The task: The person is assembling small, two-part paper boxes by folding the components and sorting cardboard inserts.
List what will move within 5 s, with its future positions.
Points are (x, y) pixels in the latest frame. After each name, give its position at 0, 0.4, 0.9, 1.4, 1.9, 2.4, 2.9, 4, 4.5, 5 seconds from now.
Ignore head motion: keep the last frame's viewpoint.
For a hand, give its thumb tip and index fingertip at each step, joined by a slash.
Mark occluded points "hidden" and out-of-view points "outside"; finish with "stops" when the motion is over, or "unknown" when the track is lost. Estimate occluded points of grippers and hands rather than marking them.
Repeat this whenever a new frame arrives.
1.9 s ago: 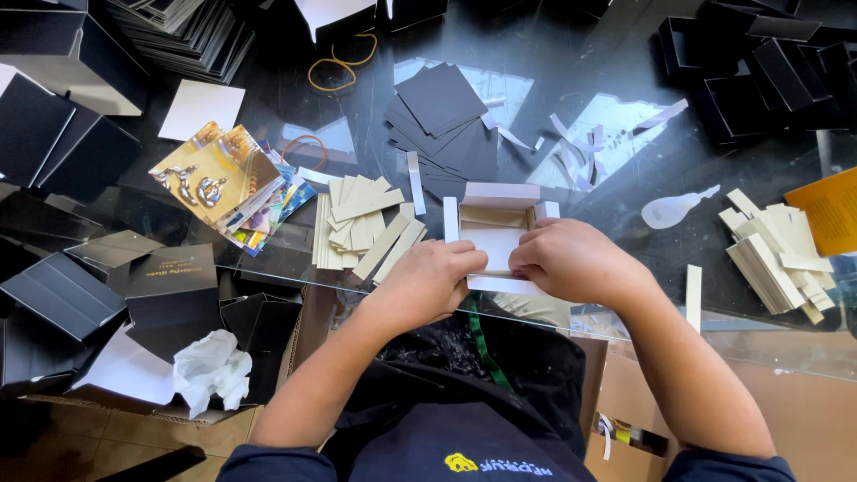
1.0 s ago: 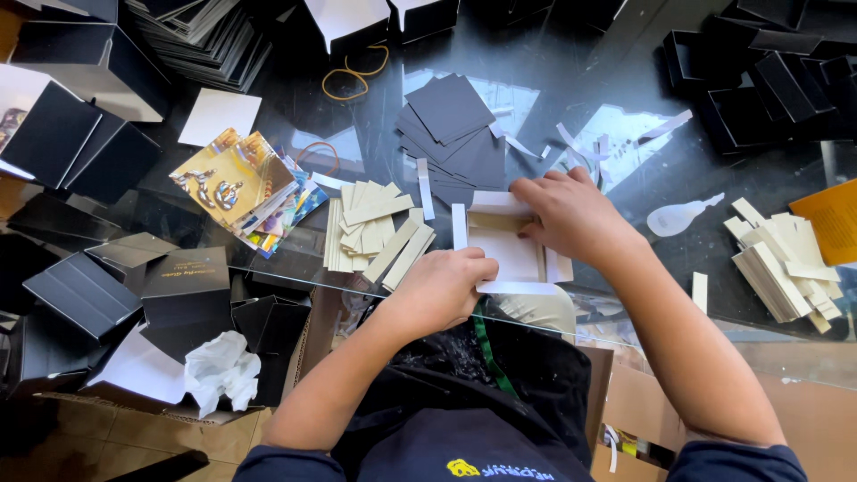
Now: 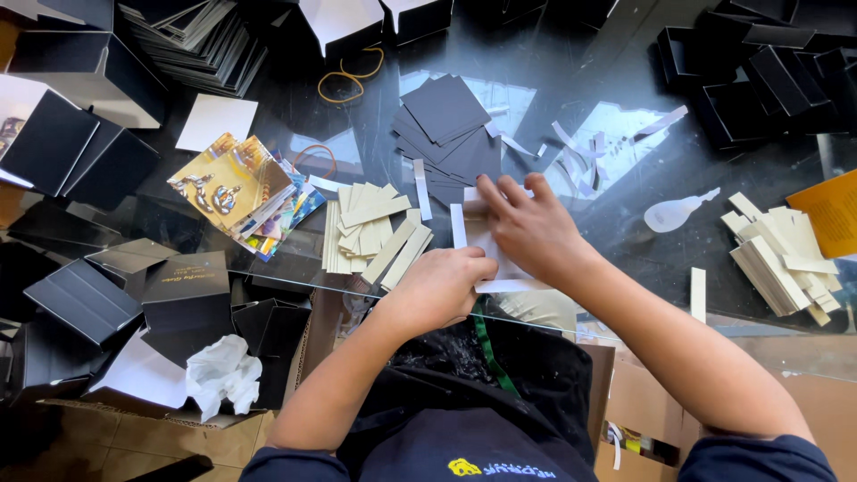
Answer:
left hand: (470, 283)/(481, 287) (469, 284)/(482, 287) (472, 286)/(488, 284) (474, 286)/(491, 281) (474, 286)/(490, 283) (475, 287)/(490, 283) (478, 287)/(485, 283) (486, 268)/(495, 272) (487, 270)/(492, 270) (497, 289)/(495, 287)
right hand: (502, 220)/(497, 218) (508, 223)/(498, 214) (513, 225)/(499, 214) (522, 224)/(495, 185) (482, 216)/(487, 202) (538, 227)/(533, 220) (542, 270)/(534, 237) (533, 269)/(539, 266) (515, 289)/(521, 265) (528, 288)/(535, 279)

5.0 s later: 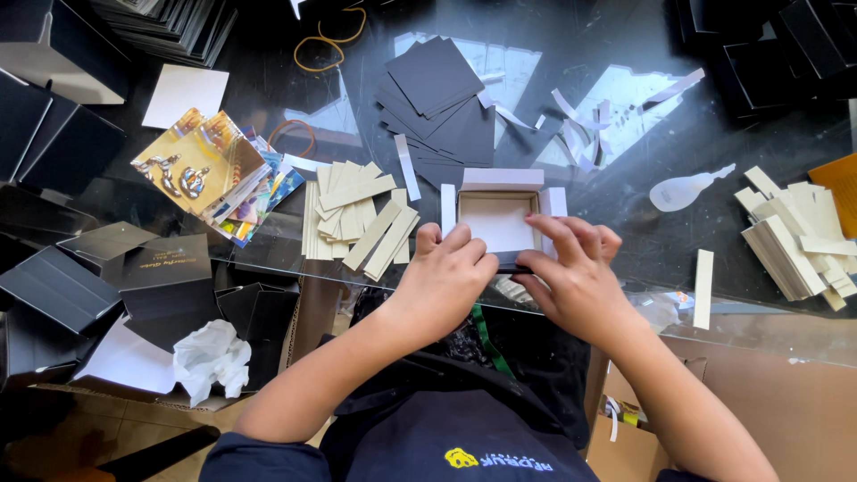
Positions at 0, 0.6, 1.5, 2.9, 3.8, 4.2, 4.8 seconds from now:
small black paper box with white interior: (501, 224) (510, 234) (513, 227) (509, 227) (513, 244) (510, 237) (509, 236)
left hand: (484, 273)/(482, 270) (486, 294)/(481, 283) (485, 268)/(488, 252) (489, 295)/(482, 275) (481, 297)/(484, 278) (485, 266)/(489, 267) (489, 270)/(488, 267)
right hand: (517, 272)/(524, 262) (555, 274)/(550, 262) (528, 274)/(529, 246) (530, 274)/(536, 262) (555, 275)/(552, 269) (541, 261)/(536, 254) (501, 279)/(499, 268)

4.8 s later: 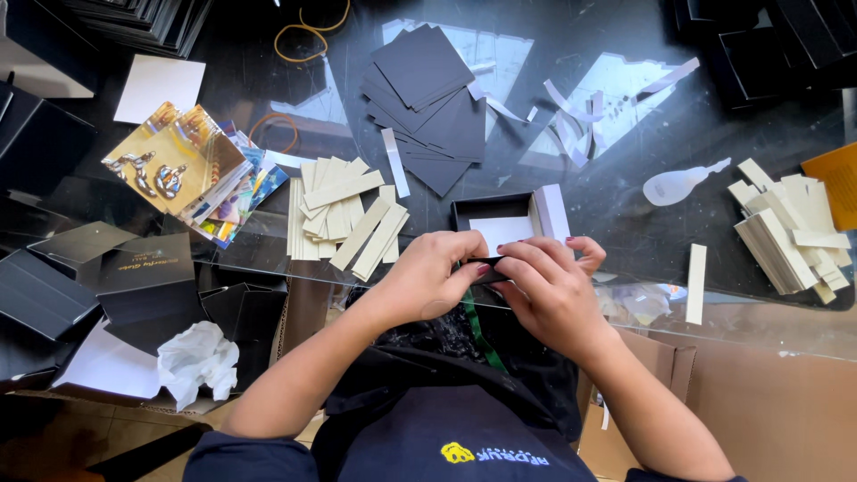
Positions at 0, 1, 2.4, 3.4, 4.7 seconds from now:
left hand: (483, 270)/(483, 267) (512, 260)/(507, 264) (480, 294)/(475, 282) (478, 264)/(488, 256) (482, 282)/(482, 276)
right hand: (495, 280)/(494, 268) (534, 268)/(535, 264) (524, 295)/(551, 270) (532, 257)/(537, 245) (529, 277)/(534, 270)

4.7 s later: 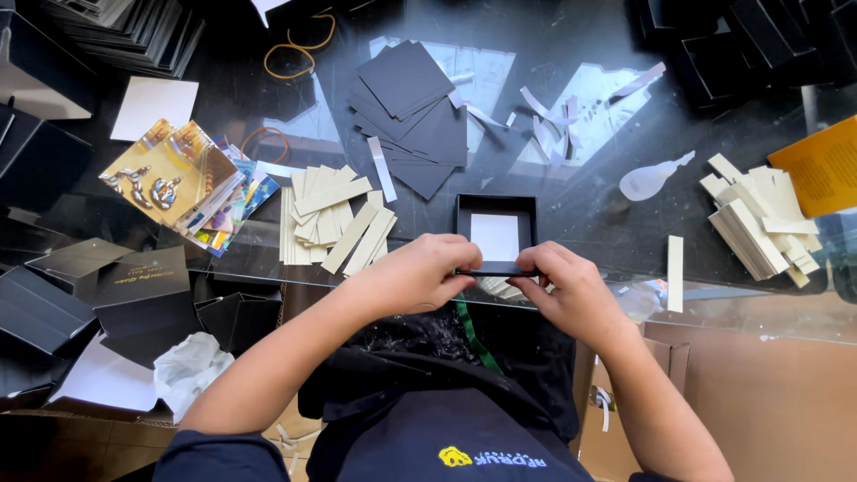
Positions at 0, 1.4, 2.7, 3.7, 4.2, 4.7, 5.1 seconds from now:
translucent glue bottle: (648, 181) (648, 181) (541, 242) (562, 257) (555, 235) (608, 215) (637, 171)
left hand: (469, 281)/(469, 275) (467, 268)/(468, 269) (491, 306)/(467, 259) stops
right hand: (515, 276)/(520, 268) (509, 270)/(506, 268) (551, 247)/(538, 233) (587, 264)/(562, 245) (582, 241)/(556, 225) (611, 223)/(611, 204) (620, 186)/(651, 160)

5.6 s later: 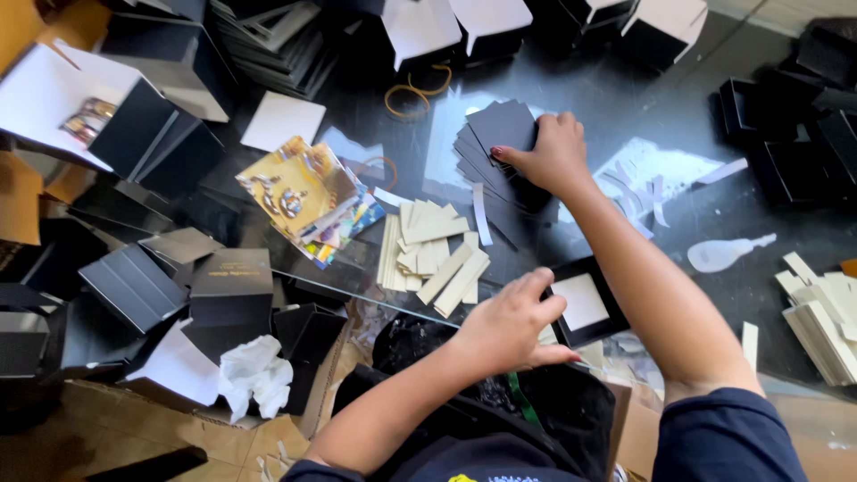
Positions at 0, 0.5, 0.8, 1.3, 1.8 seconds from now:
black square card: (506, 131) (523, 131) (538, 173) (625, 225) (601, 294)
black square card: (510, 134) (530, 134) (534, 159) (537, 166) (537, 166)
right hand: (496, 154)/(540, 127) (547, 134)/(562, 136) (531, 178)/(555, 119) (656, 193)/(648, 159) (623, 266)/(623, 246)

